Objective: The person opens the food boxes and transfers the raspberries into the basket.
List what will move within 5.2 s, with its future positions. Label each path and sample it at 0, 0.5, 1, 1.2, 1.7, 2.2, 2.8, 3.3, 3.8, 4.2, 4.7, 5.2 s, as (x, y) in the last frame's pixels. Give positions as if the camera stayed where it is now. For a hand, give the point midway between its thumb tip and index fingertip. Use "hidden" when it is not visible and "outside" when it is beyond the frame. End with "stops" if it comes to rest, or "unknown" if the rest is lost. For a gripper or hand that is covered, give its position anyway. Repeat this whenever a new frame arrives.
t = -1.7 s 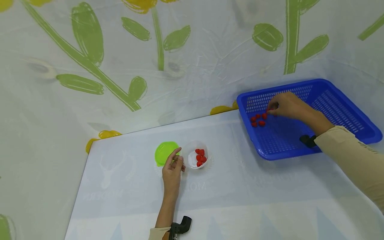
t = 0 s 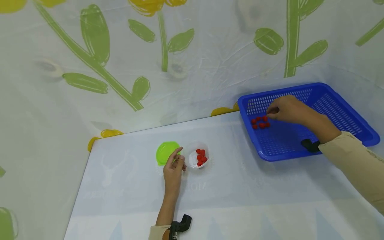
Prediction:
red raspberry: (203, 152) (203, 152) (203, 152) (203, 152) (203, 152) (203, 152) (203, 152) (201, 151) (201, 149) (205, 144) (234, 126) (265, 114)
right hand: (268, 117) (252, 127) (227, 144) (218, 149) (203, 152) (200, 153) (200, 154) (201, 153) (200, 152) (204, 147) (236, 129) (267, 116)

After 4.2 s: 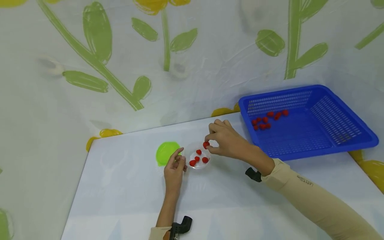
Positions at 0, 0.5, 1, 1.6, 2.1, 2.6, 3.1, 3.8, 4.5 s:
red raspberry: (206, 145) (236, 126) (267, 115) (277, 107) (276, 109) (276, 117) (274, 121) (273, 125) (273, 125)
right hand: (206, 147) (238, 130) (269, 117) (279, 109) (277, 110) (277, 116) (276, 122) (276, 125) unknown

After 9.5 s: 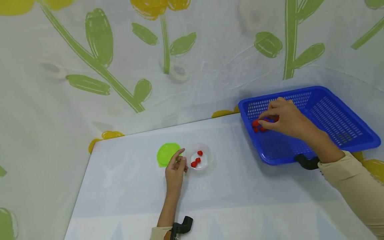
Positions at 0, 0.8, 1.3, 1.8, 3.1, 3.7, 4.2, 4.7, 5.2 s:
red raspberry: (256, 123) (275, 116) (279, 115) (281, 119) (280, 123) stops
right hand: (260, 124) (277, 115) (281, 115) (281, 119) (274, 114) (258, 125) (238, 139) (225, 147) (212, 154)

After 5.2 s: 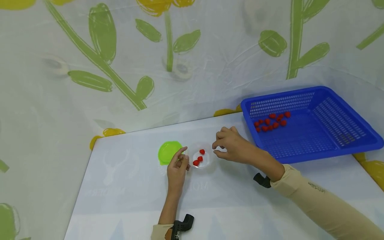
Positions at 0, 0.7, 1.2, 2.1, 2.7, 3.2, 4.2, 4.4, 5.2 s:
red raspberry: (200, 159) (200, 159) (200, 159) (200, 159) (201, 157) (207, 148) (271, 114) (280, 109) (289, 111)
right hand: (214, 153) (205, 153) (204, 151) (204, 152) (202, 159) (208, 151) (273, 117) (281, 112) (289, 111)

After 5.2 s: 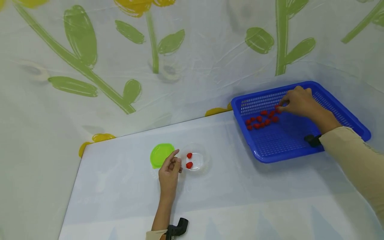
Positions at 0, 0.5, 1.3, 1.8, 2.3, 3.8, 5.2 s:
red raspberry: (278, 108) (280, 113) (279, 118) stops
right hand: (279, 108) (280, 113) (280, 116) (275, 111) (264, 115) (204, 154) (190, 165)

